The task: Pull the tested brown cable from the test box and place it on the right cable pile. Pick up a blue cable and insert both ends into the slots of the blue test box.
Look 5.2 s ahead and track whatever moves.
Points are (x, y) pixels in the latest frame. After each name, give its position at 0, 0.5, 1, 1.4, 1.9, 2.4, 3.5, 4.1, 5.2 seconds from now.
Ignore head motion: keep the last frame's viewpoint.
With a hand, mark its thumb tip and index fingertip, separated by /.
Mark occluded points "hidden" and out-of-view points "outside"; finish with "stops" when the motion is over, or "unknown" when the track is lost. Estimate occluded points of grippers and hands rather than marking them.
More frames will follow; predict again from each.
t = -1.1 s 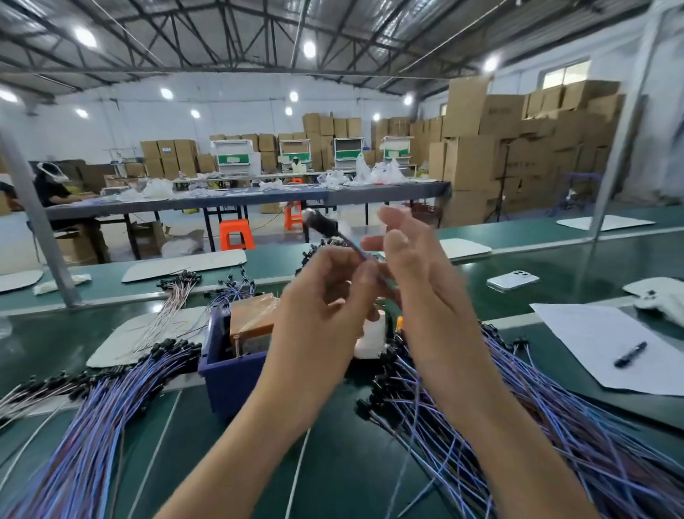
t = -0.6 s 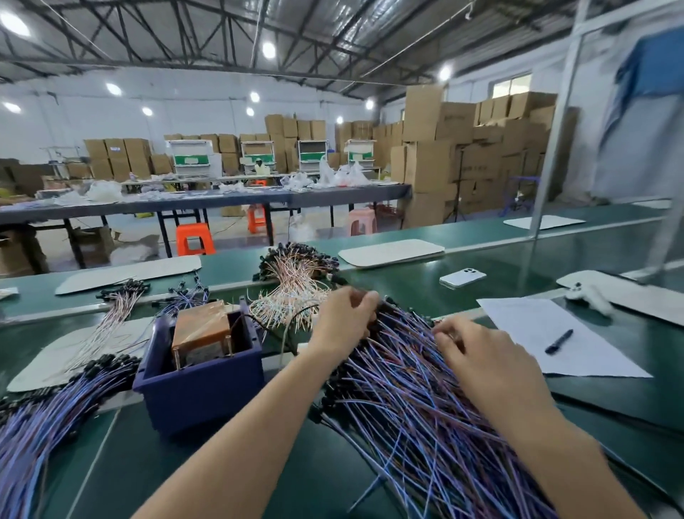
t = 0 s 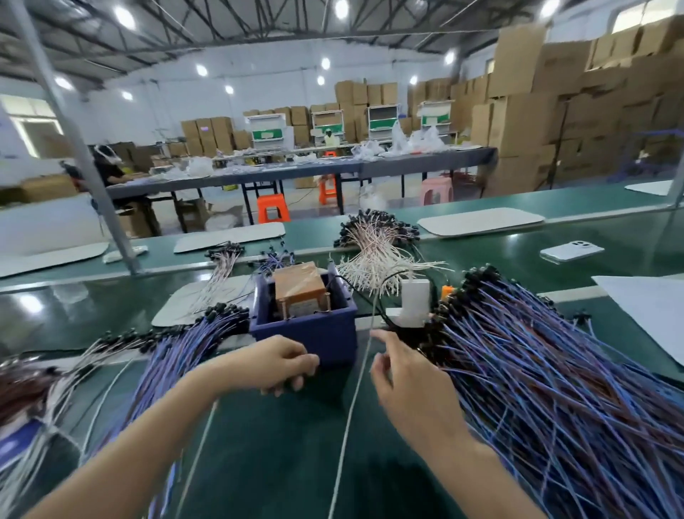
blue and brown cable with black indicator lamp: hidden hidden hidden hidden (196, 347) (170, 254) (352, 443) (334, 483) (309, 417)
left hand: (318, 358)/(309, 376) (194, 339)/(187, 339) (182, 331)/(186, 338) (201, 333)/(205, 322) (225, 312)/(225, 314) (178, 178)/(179, 166) (345, 426)/(359, 424) (316, 368)/(320, 370) (268, 342)/(267, 346)
right hand: (373, 354)/(367, 329) (333, 371)/(326, 359) (337, 370)/(328, 361) (345, 371)/(332, 363) (348, 365)/(335, 359) (355, 332)/(335, 332) (334, 354)/(308, 358) (318, 368)/(305, 361) (335, 326)/(333, 332)

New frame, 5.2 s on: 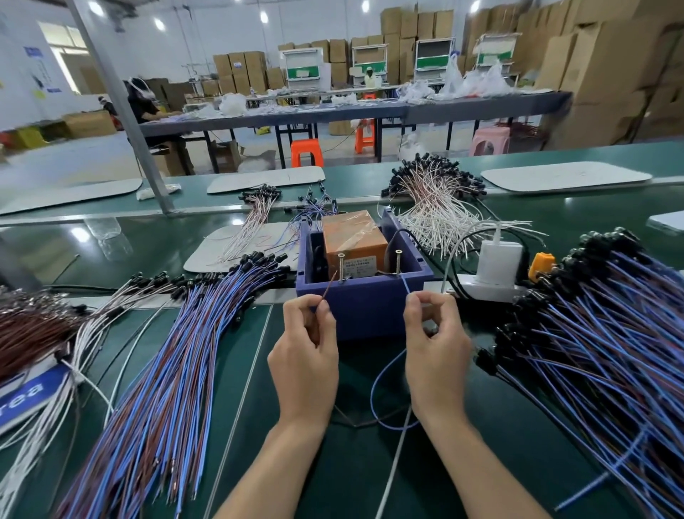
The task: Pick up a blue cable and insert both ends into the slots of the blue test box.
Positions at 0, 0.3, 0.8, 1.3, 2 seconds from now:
blue and brown cable with black indicator lamp: (376, 407) (375, 407) (375, 407) (413, 424) outside
left hand: (325, 307)/(323, 312) (326, 308)/(324, 310) (325, 306)/(323, 310) (401, 325)/(399, 314) (645, 76)/(671, 106)
right hand: (412, 295)/(410, 303) (411, 298)/(408, 306) (410, 296)/(405, 302) (467, 280)/(445, 283) outside

